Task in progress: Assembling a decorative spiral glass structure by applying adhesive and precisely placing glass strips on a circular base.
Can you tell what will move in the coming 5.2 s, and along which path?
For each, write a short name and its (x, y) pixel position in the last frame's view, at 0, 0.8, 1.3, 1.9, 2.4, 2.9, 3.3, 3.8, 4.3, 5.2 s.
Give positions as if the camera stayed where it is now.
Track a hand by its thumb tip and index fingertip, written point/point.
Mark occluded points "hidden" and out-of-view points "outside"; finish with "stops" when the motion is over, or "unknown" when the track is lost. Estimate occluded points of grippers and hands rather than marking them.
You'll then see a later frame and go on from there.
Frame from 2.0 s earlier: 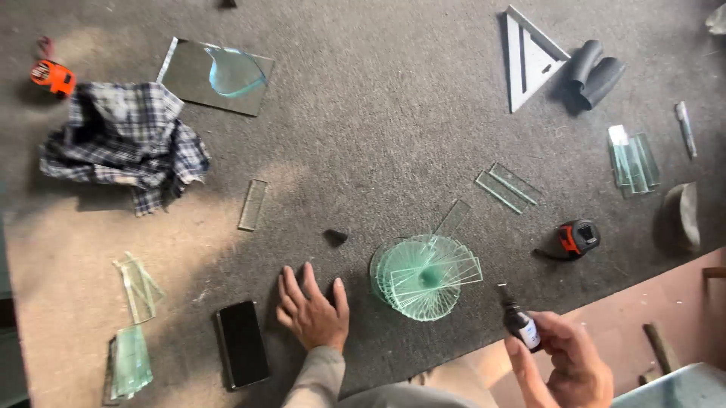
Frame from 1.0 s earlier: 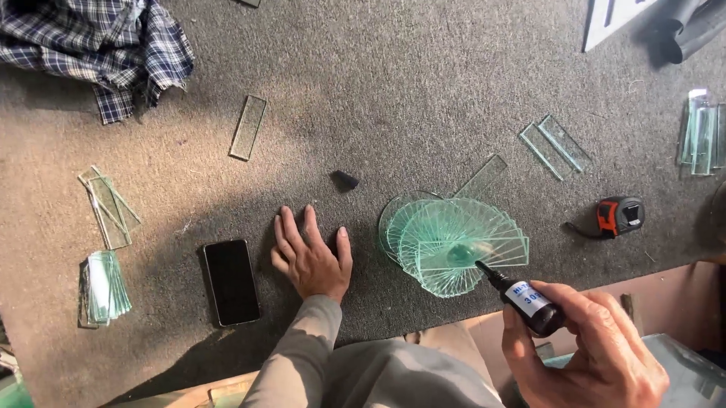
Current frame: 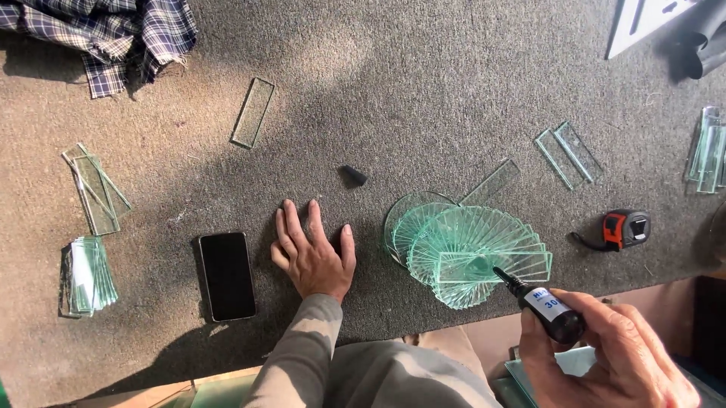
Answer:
small black adhesive bottle: (548, 311) (549, 308) (559, 315) (549, 305) (569, 317) (552, 306) (688, 332) (584, 287) (560, 230) (561, 234)
left hand: (346, 227)/(313, 202) (347, 228)/(314, 202) (346, 229)/(313, 202) (346, 229)/(312, 203) (347, 228)/(313, 202) (348, 227)/(313, 201) (350, 229)/(315, 202) (342, 257)/(328, 241) (546, 310)/(545, 303) (549, 345)/(542, 326)
right hand: (541, 303)/(557, 292) (542, 301)/(557, 287) (549, 302)/(558, 291) (544, 298)/(552, 293) (561, 308)/(572, 294) (549, 301)/(562, 290) (680, 348)/(698, 324) (568, 305)/(571, 290) (551, 238)/(560, 224) (598, 168)/(599, 159)

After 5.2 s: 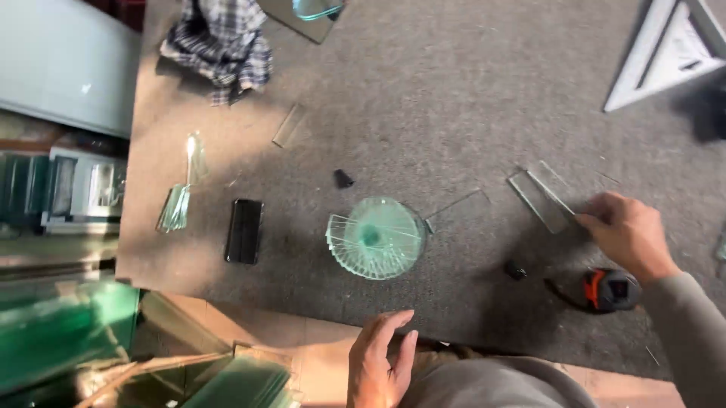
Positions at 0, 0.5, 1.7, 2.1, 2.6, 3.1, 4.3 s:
clear rectangular glass strip: (558, 188) (423, 318) (366, 264) (366, 261) (369, 262) (403, 281) (632, 204)
clear rectangular glass strip: (538, 202) (538, 202) (538, 202) (538, 202) (538, 202) (538, 202) (541, 245)
left hand: (411, 332)/(410, 314) (352, 317)/(358, 284) (322, 258)/(326, 237) (324, 261)/(326, 235) (330, 262)/(328, 236) (290, 253)/(296, 229) (302, 280)/(305, 262)
right hand: (583, 219)/(589, 211) (480, 323)/(475, 321) (399, 277)/(395, 305) (401, 278)/(396, 300) (402, 278)/(398, 295) (457, 299)/(453, 314) (579, 259)/(575, 282)

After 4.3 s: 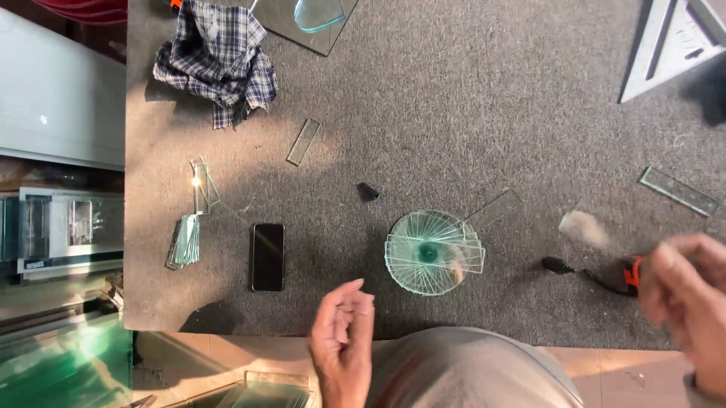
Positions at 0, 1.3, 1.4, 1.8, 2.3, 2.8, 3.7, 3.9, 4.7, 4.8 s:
clear rectangular glass strip: (607, 240) (429, 278) (432, 279) (427, 285) (431, 257) (430, 252) stops
left hand: (368, 305)/(364, 285) (396, 284)/(385, 255) (397, 284)/(386, 256) (396, 293)/(383, 261) (393, 254)/(392, 227) (382, 241)/(397, 224) (390, 243)/(398, 223) (390, 241)/(398, 219) (388, 241)/(399, 225) (388, 242)/(399, 225)
right hand: (646, 250)/(644, 272) (460, 286)/(461, 300) (460, 286)/(461, 300) (468, 297)/(463, 313) (470, 283)/(466, 302) (469, 280)/(467, 302) (473, 277)/(476, 296) (474, 276)/(479, 286) (476, 270)/(479, 276) (475, 272)/(479, 274)

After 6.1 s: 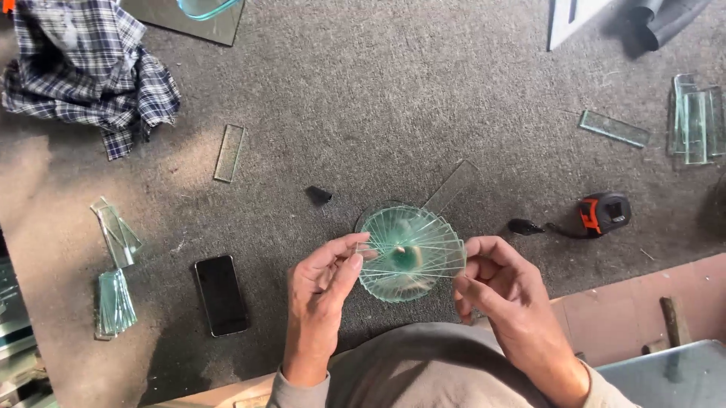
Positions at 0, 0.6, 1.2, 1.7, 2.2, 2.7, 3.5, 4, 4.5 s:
left hand: (357, 260)/(366, 237) (357, 258)/(367, 238) (354, 259)/(365, 238) (354, 258)/(366, 239) (355, 256)/(366, 239) (356, 256)/(366, 240) (356, 258)/(365, 241) (342, 254)/(363, 239) (355, 259)/(368, 245)

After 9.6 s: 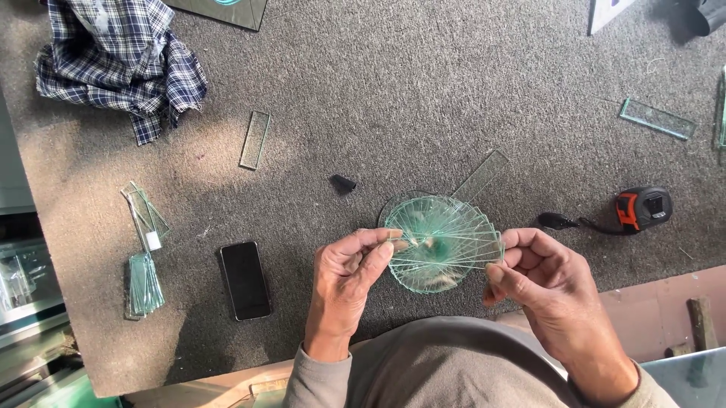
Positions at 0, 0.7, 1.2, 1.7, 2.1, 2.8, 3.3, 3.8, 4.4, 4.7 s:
left hand: (390, 248)/(400, 234) (390, 249)/(398, 233) (366, 236)/(395, 233) (394, 254)/(400, 238) (416, 264)/(407, 238) (409, 252)/(414, 249) stops
right hand: (495, 270)/(501, 245) (492, 270)/(498, 246) (507, 260)/(501, 246) (500, 257)/(496, 264) stops

